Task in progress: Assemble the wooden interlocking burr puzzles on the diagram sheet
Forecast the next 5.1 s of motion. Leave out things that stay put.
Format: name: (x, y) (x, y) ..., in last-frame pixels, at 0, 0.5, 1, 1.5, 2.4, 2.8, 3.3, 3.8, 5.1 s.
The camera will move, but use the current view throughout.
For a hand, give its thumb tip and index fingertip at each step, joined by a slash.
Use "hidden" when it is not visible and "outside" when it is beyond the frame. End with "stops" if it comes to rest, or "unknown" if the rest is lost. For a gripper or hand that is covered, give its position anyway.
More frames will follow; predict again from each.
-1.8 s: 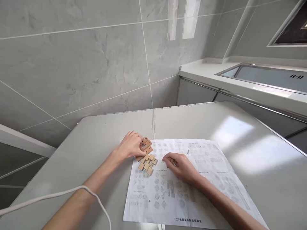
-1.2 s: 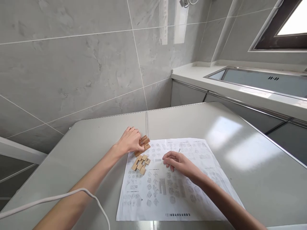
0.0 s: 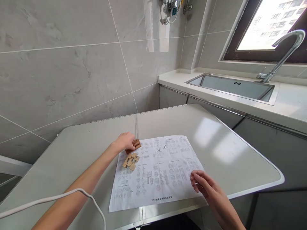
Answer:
dark notched wooden slat marked 3: hidden hidden hidden (169, 171) (163, 168) (165, 163) (164, 160) (170, 167) (164, 166)
dark notched wooden slat: hidden hidden hidden (163, 170) (154, 166) (158, 166) (153, 162) (156, 166) hidden
left hand: (131, 149)/(130, 147) (137, 147)/(135, 144) (145, 148)/(139, 146) (171, 170)/(161, 171) (156, 154)/(161, 162) (169, 169)/(165, 166) (161, 161)/(161, 165) (168, 168)/(165, 170) (161, 163)/(162, 165)
right hand: (195, 173)/(190, 178) (194, 175)/(190, 180) (188, 176)/(185, 180) (166, 166)/(163, 161) (167, 167)/(160, 165) (170, 166)/(164, 164) (174, 162)/(169, 163) (179, 163)/(171, 168) unknown

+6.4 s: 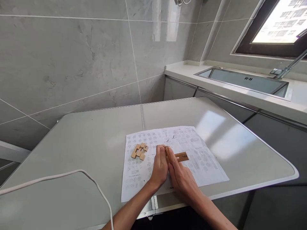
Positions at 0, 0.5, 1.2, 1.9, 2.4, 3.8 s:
dark wooden slat with central slot: (167, 155) (163, 155) (168, 163) (170, 169) (172, 167) (168, 146)
dark notched wooden slat marked 3: (178, 157) (169, 152) (175, 164) (178, 175) (179, 174) (168, 141)
dark notched wooden slat: hidden hidden hidden (166, 157) (166, 148) (187, 145)
left hand: (163, 146)/(168, 152) (157, 141)/(166, 151) (166, 147)/(171, 152) (172, 152)/(175, 153) (173, 154)/(171, 149) (169, 149)/(172, 151)
right hand: (170, 165)/(168, 147) (183, 156)/(179, 148) (169, 146)/(164, 154) (169, 152)/(165, 155) (170, 141)/(173, 148) (186, 145)/(187, 149)

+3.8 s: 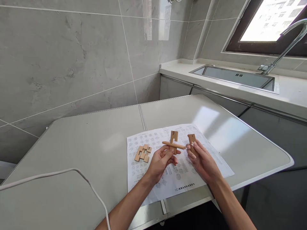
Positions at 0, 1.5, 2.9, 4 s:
dark wooden slat with central slot: (174, 145) (173, 146) (179, 153) (186, 148)
dark notched wooden slat marked 3: (174, 141) (176, 143) (180, 147) (187, 150)
dark notched wooden slat: (193, 142) (186, 151) (179, 155) (183, 149)
left hand: (175, 149)/(178, 150) (177, 150)/(178, 152) (183, 155)/(186, 162) (192, 171)/(192, 178)
right hand: (193, 143)/(193, 146) (190, 150)/(182, 148) (185, 149)/(182, 150) (189, 147)/(188, 149)

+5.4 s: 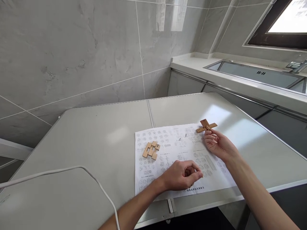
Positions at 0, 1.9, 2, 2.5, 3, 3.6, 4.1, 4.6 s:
dark wooden slat with central slot: (207, 128) (204, 120) stops
dark notched wooden slat marked 3: (206, 127) (202, 119) stops
dark notched wooden slat: (207, 128) (202, 119) stops
pale notched wooden block: (147, 150) (159, 128) (162, 122) (164, 121) (159, 127) (152, 130) (156, 131) (158, 131)
pale notched wooden block: (155, 153) (165, 135) (169, 128) (175, 126) (170, 126) (174, 126) (174, 125) (168, 132)
pale notched wooden block marked 2: (152, 149) (164, 131) (166, 125) (170, 124) (166, 127) (173, 129) (175, 130) (179, 137)
right hand: (208, 130)/(212, 130) (166, 142)/(162, 130) (168, 134)/(166, 126) (176, 126)/(168, 128) (171, 126)/(163, 133) (174, 124)/(168, 132) (174, 124)/(171, 135) (171, 133)/(174, 145)

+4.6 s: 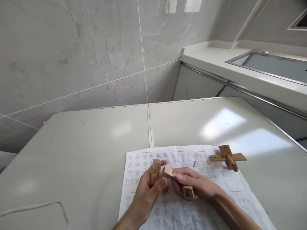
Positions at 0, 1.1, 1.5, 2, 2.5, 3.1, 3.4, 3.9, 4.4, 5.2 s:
pale notched wooden block: (155, 172) (158, 163) (166, 171) (168, 169) (174, 166) (164, 165) (171, 178) (164, 175) (162, 173) (155, 171)
pale notched wooden block: (170, 173) (167, 165) (165, 169) (166, 169) (168, 172) (157, 167) (163, 174) (161, 167) (156, 165) (153, 164)
pale notched wooden block marked 2: (188, 192) (181, 181) (176, 184) (177, 186) (176, 194) (183, 167) (186, 162) (176, 169) (173, 161) (168, 168)
left hand: (165, 177)/(167, 168) (161, 169)/(171, 180) (166, 173)/(179, 187) (171, 179)/(177, 183) (168, 176)/(175, 183) (156, 164)/(169, 170) (161, 169)/(168, 172) (158, 165)/(162, 162) (155, 163)/(157, 160) (150, 161)/(153, 160)
right hand: (175, 175)/(178, 191) (173, 164)/(178, 179) (170, 169)/(178, 180) (169, 172)/(174, 184) (166, 186)/(174, 196) (183, 157)/(176, 175) (186, 152)/(178, 167) (179, 160)/(176, 165) (172, 165)/(172, 160) (171, 170)/(167, 166)

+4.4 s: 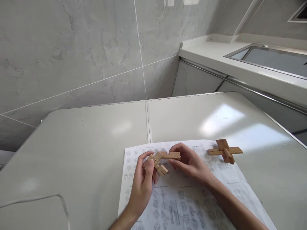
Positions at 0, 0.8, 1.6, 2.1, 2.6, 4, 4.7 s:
pale notched wooden block: (159, 167) (152, 165) (160, 164) (162, 166) (164, 168) (167, 176) (188, 137)
pale notched wooden block: (153, 160) (151, 159) (156, 163) (157, 164) (159, 164) (161, 176) (189, 136)
pale notched wooden block marked 2: (170, 155) (165, 162) (166, 163) (166, 164) (166, 165) (170, 176) (187, 137)
left hand: (152, 158)/(155, 155) (147, 156)/(151, 155) (170, 172)/(158, 153) (173, 175)/(160, 155) (174, 178)/(162, 154) (172, 189)/(169, 160) (166, 171)/(163, 157)
right hand: (169, 159)/(169, 155) (169, 164)/(164, 161) (169, 165)/(161, 160) (170, 165)/(161, 161) (169, 167)/(161, 164) (169, 169)/(179, 181) (185, 141)/(182, 146)

